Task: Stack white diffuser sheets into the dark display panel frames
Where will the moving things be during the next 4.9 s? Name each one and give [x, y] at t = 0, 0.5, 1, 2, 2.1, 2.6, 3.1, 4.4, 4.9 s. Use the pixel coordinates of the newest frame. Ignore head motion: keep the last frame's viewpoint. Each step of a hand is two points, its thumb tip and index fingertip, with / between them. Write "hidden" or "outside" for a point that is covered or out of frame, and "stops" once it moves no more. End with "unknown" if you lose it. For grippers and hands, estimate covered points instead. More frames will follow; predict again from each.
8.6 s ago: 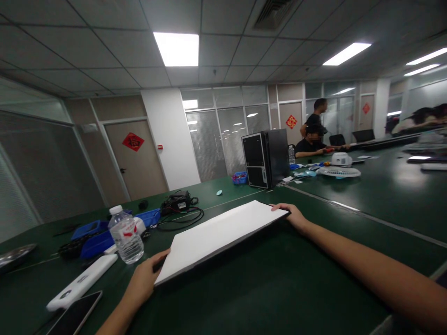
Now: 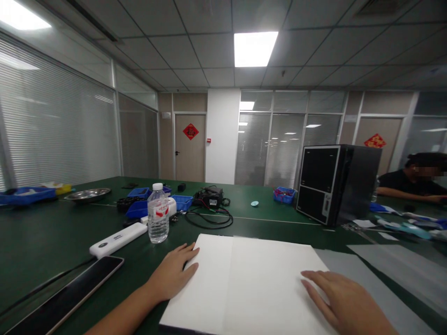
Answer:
translucent diffuser sheet: [318, 288] [274, 282] [259, 279] [258, 282] [258, 282] [258, 282] [258, 282] hidden hidden
translucent diffuser sheet: [409, 272] [409, 272] [409, 272] [388, 270] [387, 270] [391, 273] [325, 287] [258, 280] [259, 282]
right hand: [307, 291]/[301, 284] [303, 302]/[296, 291] [305, 320]/[291, 316] unknown

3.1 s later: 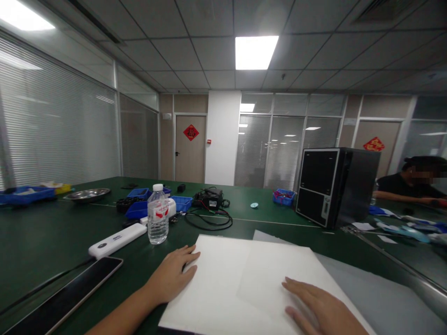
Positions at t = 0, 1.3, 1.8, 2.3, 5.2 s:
opaque white sheet: [255, 283] [255, 283] [255, 283] [264, 271] [339, 294]
translucent diffuser sheet: [325, 288] [258, 282] [259, 283] [265, 271] [339, 295]
left hand: [196, 266]/[200, 252] [196, 264]/[200, 250] [195, 264]/[199, 250] [192, 262]/[198, 249] [245, 272]/[253, 259]
right hand: [296, 308]/[287, 285] outside/[284, 308] [324, 272]/[323, 264] unknown

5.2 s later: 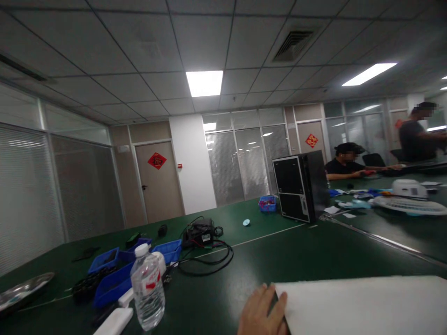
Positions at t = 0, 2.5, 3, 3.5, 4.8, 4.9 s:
opaque white sheet: [363, 307] outside stops
translucent diffuser sheet: [363, 307] outside outside outside outside outside
left hand: [279, 319]/[281, 299] outside outside outside outside/[211, 332] outside

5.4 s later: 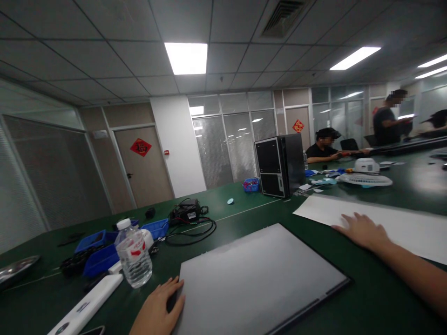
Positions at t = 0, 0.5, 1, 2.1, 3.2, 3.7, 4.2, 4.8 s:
opaque white sheet: [377, 222] [377, 222] [377, 222] [377, 222] [377, 222] [357, 221] [313, 244] [243, 282]
translucent diffuser sheet: hidden hidden [370, 227] [359, 227] [253, 284] stops
translucent diffuser sheet: [377, 222] [355, 223] [258, 271] [252, 283] hidden hidden hidden hidden
right hand: [334, 223]/[337, 216] [321, 231]/[311, 224] [272, 316]/[255, 303] [330, 227]/[332, 230] [265, 304]/[251, 270] [341, 227]/[347, 232] unknown

